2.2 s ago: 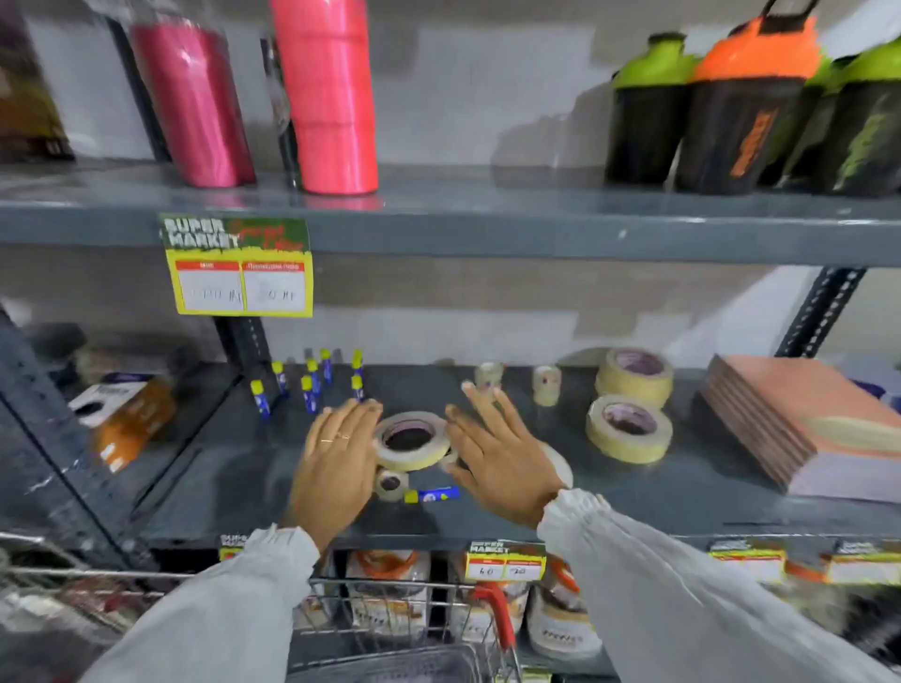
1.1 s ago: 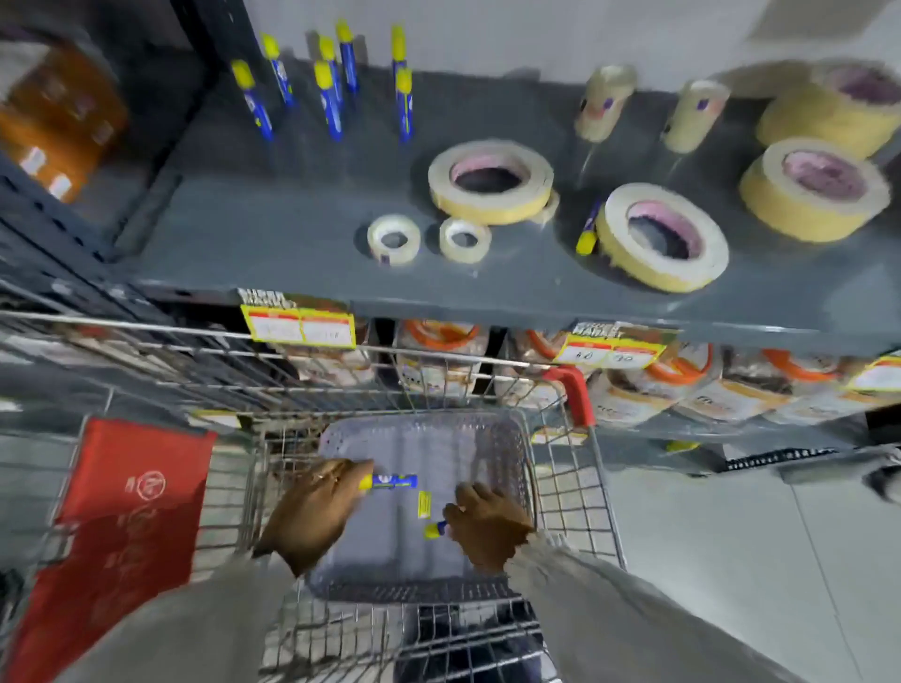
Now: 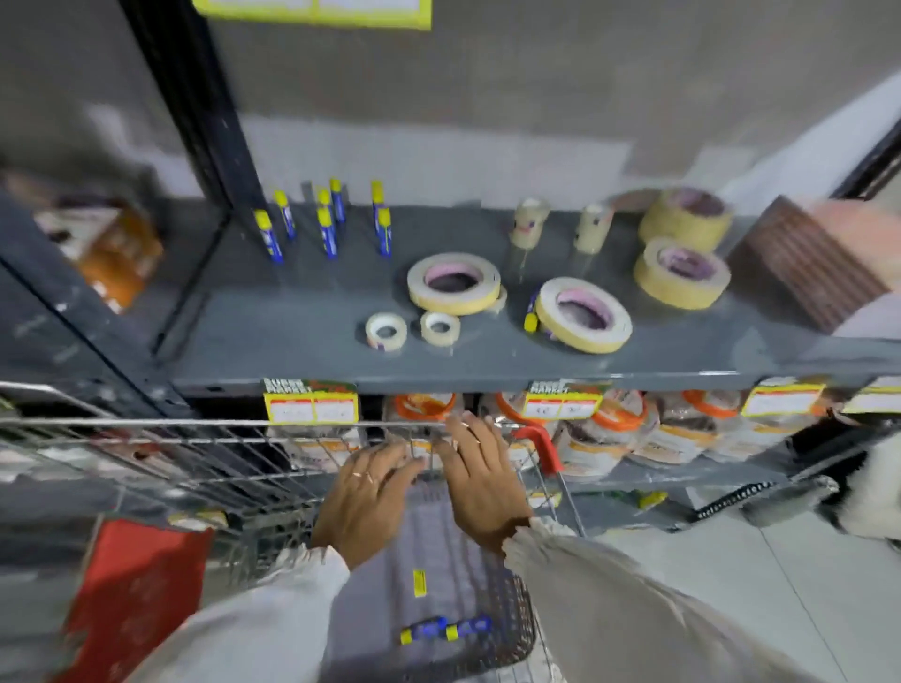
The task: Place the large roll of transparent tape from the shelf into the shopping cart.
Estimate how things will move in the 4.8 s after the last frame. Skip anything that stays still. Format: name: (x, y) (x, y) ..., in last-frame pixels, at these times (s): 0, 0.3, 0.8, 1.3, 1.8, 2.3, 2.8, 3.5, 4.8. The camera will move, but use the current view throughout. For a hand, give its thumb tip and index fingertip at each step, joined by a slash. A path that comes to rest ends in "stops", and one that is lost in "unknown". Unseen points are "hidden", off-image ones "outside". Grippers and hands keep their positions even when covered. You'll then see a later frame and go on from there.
blue glue stick with yellow cap: (532, 315) (532, 315) (532, 315) (532, 315) (532, 315) (532, 315) (531, 319) (480, 335) (353, 553)
large yellowish tape roll: (453, 283) (453, 283) (458, 264) (422, 543) (446, 609) stops
large yellowish tape roll: (583, 314) (583, 314) (583, 314) (583, 314) (583, 314) (583, 314) (581, 313) (588, 313) (471, 580)
small transparent tape roll: (386, 332) (385, 333) (385, 334) (376, 500) (369, 630) (362, 636) stops
left hand: (398, 483)/(420, 453) (409, 333)/(399, 291) (405, 336)/(382, 310) (363, 612)/(347, 556) (365, 616)/(354, 578) (410, 491)/(411, 474) (533, 310)/(527, 287) (466, 358)/(464, 334) (364, 512)/(385, 475)
right hand: (455, 469)/(440, 442) (489, 331)/(479, 297) (488, 309)/(466, 284) (453, 562)/(446, 567) (465, 617)/(444, 594) (461, 486)/(463, 435) (577, 358)/(572, 315) (572, 359)/(574, 317) (438, 474)/(441, 447)

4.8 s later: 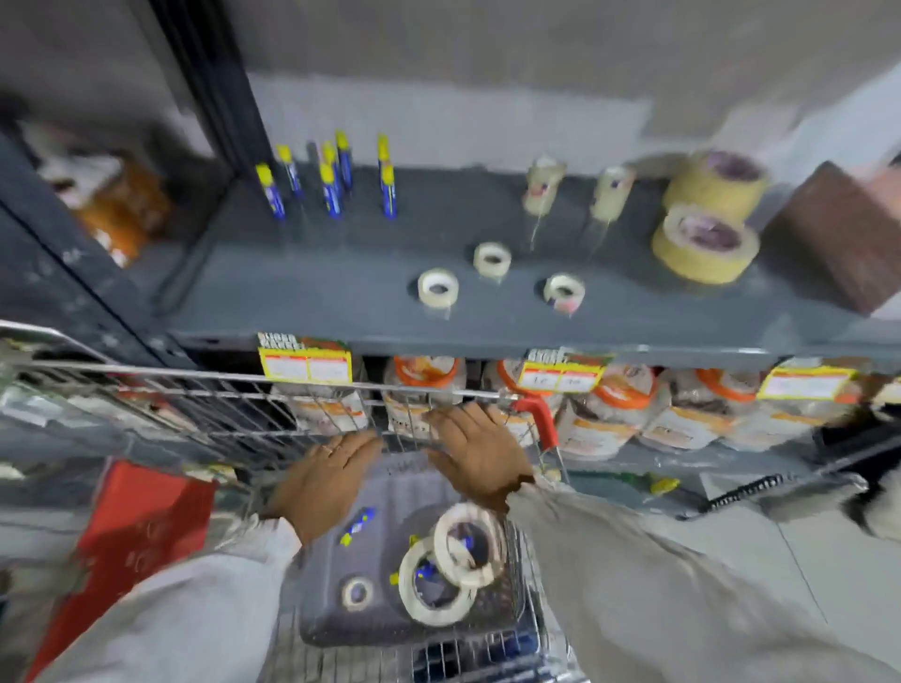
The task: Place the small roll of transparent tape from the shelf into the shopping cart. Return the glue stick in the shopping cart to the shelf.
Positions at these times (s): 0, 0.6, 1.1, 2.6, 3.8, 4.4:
blue glue stick with yellow cap: (415, 573) (415, 573) (415, 573) (415, 573) (337, 554) (339, 516)
blue glue stick with yellow cap: (358, 525) (358, 525) (358, 525) (358, 525) (340, 532) (359, 479)
small transparent tape roll: (438, 289) (446, 292) (418, 291) (376, 549) (364, 545) (364, 545)
small transparent tape roll: (491, 260) (491, 260) (477, 263) (406, 505) stops
small transparent tape roll: (565, 293) (551, 287) (475, 282) hidden hidden hidden
left hand: (355, 475)/(377, 440) (461, 298)/(427, 247) (438, 297)/(394, 246) (365, 566)/(369, 531) (340, 557)/(325, 528) (340, 514)/(336, 508)
right hand: (426, 441)/(432, 416) (554, 273)/(564, 268) (483, 278)/(481, 260) (416, 510)/(420, 482) (357, 532)/(361, 538) (358, 468)/(357, 477)

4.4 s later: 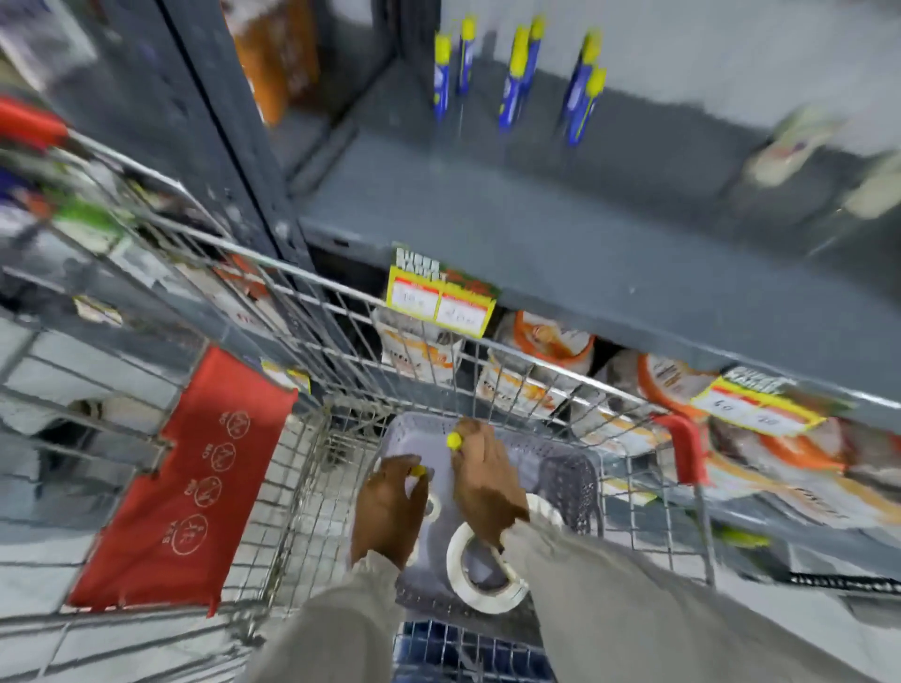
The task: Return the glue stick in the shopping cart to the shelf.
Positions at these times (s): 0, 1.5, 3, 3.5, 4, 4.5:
blue glue stick with yellow cap: (418, 472) (430, 141) stops
blue glue stick with yellow cap: hidden hidden (484, 528) (521, 504) (499, 350) (573, 169)
blue glue stick with yellow cap: (455, 442) (501, 151) stops
large yellowish tape roll: (487, 568) hidden (424, 561) (426, 545) stops
large yellowish tape roll: (538, 518) (538, 518) (426, 550) (431, 538) stops
left hand: (422, 472)/(417, 462) (433, 165)/(374, 84) (425, 522)/(441, 501) (433, 509)/(446, 465) (455, 305)/(471, 266) (474, 159)/(453, 112)
right hand: (459, 432)/(448, 438) (503, 155)/(547, 128) (496, 539)/(490, 524) (529, 509)/(528, 503) (509, 346)/(506, 336) (566, 173)/(569, 174)

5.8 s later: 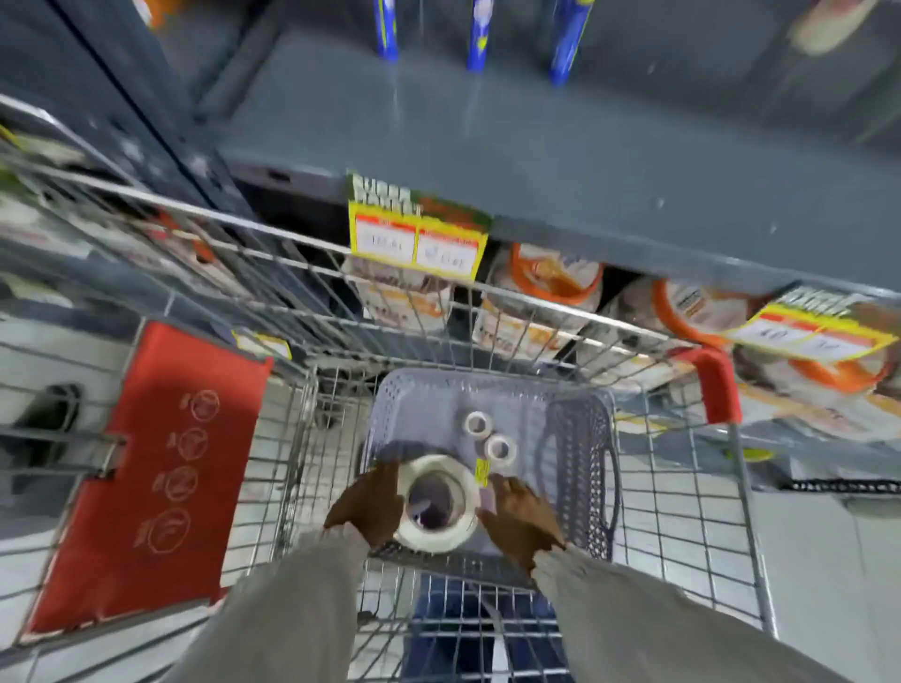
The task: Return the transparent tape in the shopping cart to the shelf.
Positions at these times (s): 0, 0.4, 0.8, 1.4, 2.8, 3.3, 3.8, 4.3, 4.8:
large yellowish tape roll: (434, 508) (429, 511) (432, 511) (456, 476) outside outside outside outside outside
large yellowish tape roll: (438, 499) (439, 495) (493, 494) (531, 313) outside outside stops
left hand: (404, 488)/(402, 449) (402, 460)/(408, 446) (425, 471)/(414, 462) (439, 412)/(452, 402) outside outside outside outside (470, 413)/(446, 408)
right hand: (477, 505)/(488, 467) (471, 494)/(485, 473) (530, 489)/(544, 476) (577, 290)/(591, 233) outside outside outside outside (497, 459)/(495, 415)

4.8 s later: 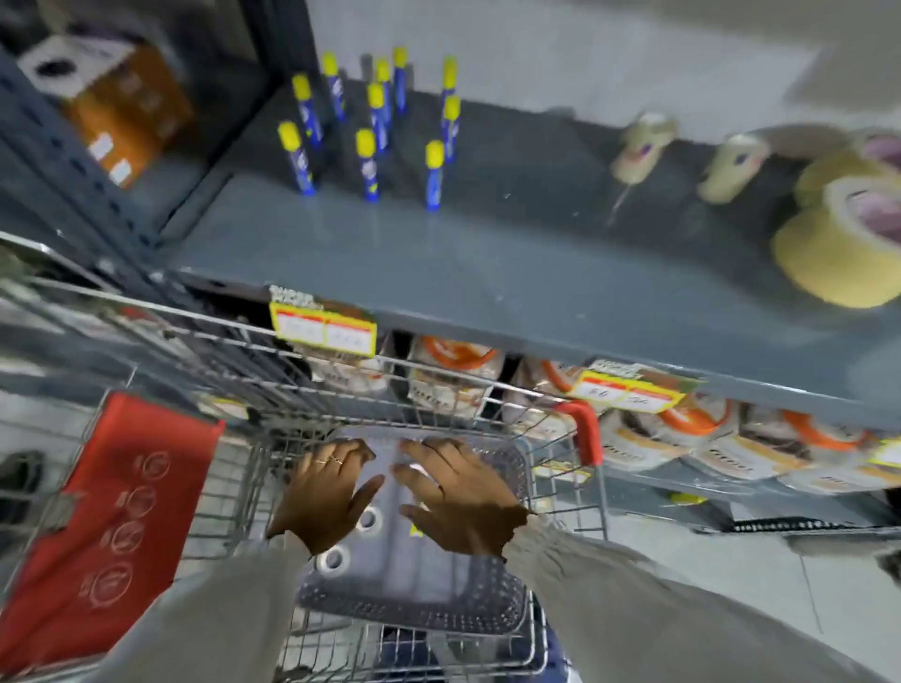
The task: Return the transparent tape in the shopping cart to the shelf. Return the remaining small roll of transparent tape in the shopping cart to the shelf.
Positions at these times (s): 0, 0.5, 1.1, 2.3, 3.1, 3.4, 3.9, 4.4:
small transparent tape roll: (367, 520) (371, 521) (371, 521) (562, 200) (644, 213) (644, 223) stops
small transparent tape roll: hidden (434, 501) (427, 504) (653, 244) (640, 231) (640, 240) stops
left hand: (380, 464)/(368, 462) (358, 572)/(363, 525) (367, 548)/(366, 513) (582, 216)/(564, 139) (659, 229)/(631, 147) (663, 240)/(631, 155) (556, 257)/(524, 199) (371, 480)/(369, 459)
right hand: (401, 503)/(401, 465) (433, 537)/(439, 503) (415, 527)/(410, 491) (621, 247)/(684, 211) (737, 205)/(745, 204) (732, 204)/(738, 203) (662, 213)/(724, 196) (386, 507)/(400, 462)

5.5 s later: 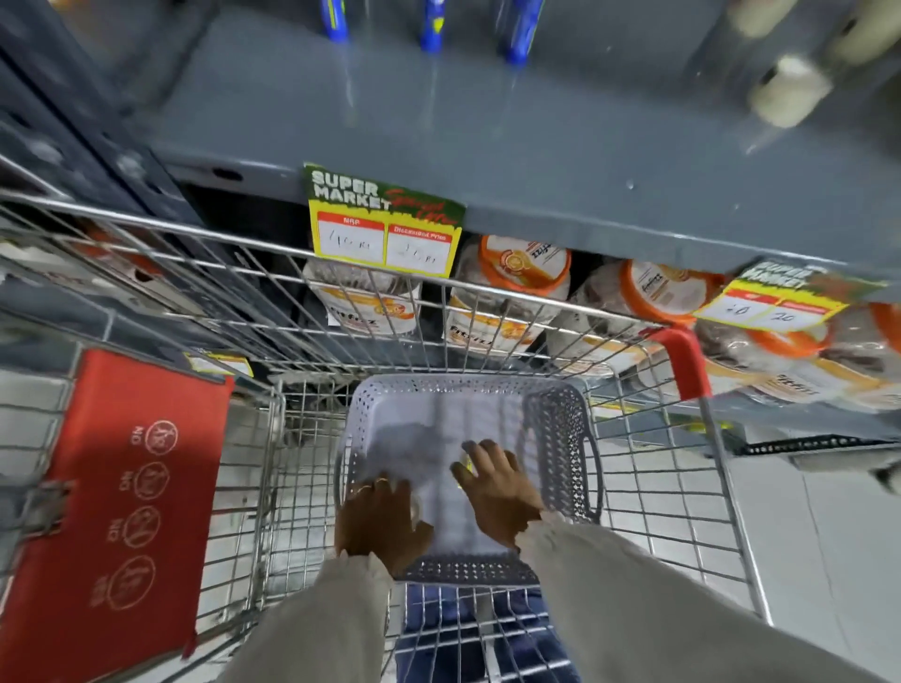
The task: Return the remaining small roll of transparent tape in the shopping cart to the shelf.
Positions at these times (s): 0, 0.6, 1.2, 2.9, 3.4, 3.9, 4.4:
small transparent tape roll: (411, 510) (676, 305) (837, 16) (882, 27) (887, 23) (882, 29) (882, 29)
small transparent tape roll: (793, 86) (793, 86) (793, 86) (806, 94) (828, 85) (845, 79) (845, 79)
small transparent tape roll: hidden (700, 165) (821, 54) (831, 70) (850, 62) (864, 57) (864, 57)
small transparent tape roll: (779, 104) (779, 104) (779, 104) (795, 114) (817, 105) (833, 98) (833, 98)
left hand: (425, 513)/(412, 486) (664, 315)/(599, 265) (768, 82)/(714, 12) outside/(862, 11) outside/(886, 9) outside/(797, 23) outside
right hand: (486, 508)/(459, 474) (713, 206)/(694, 136) (809, 85)/outside (892, 12)/(833, 27) unknown

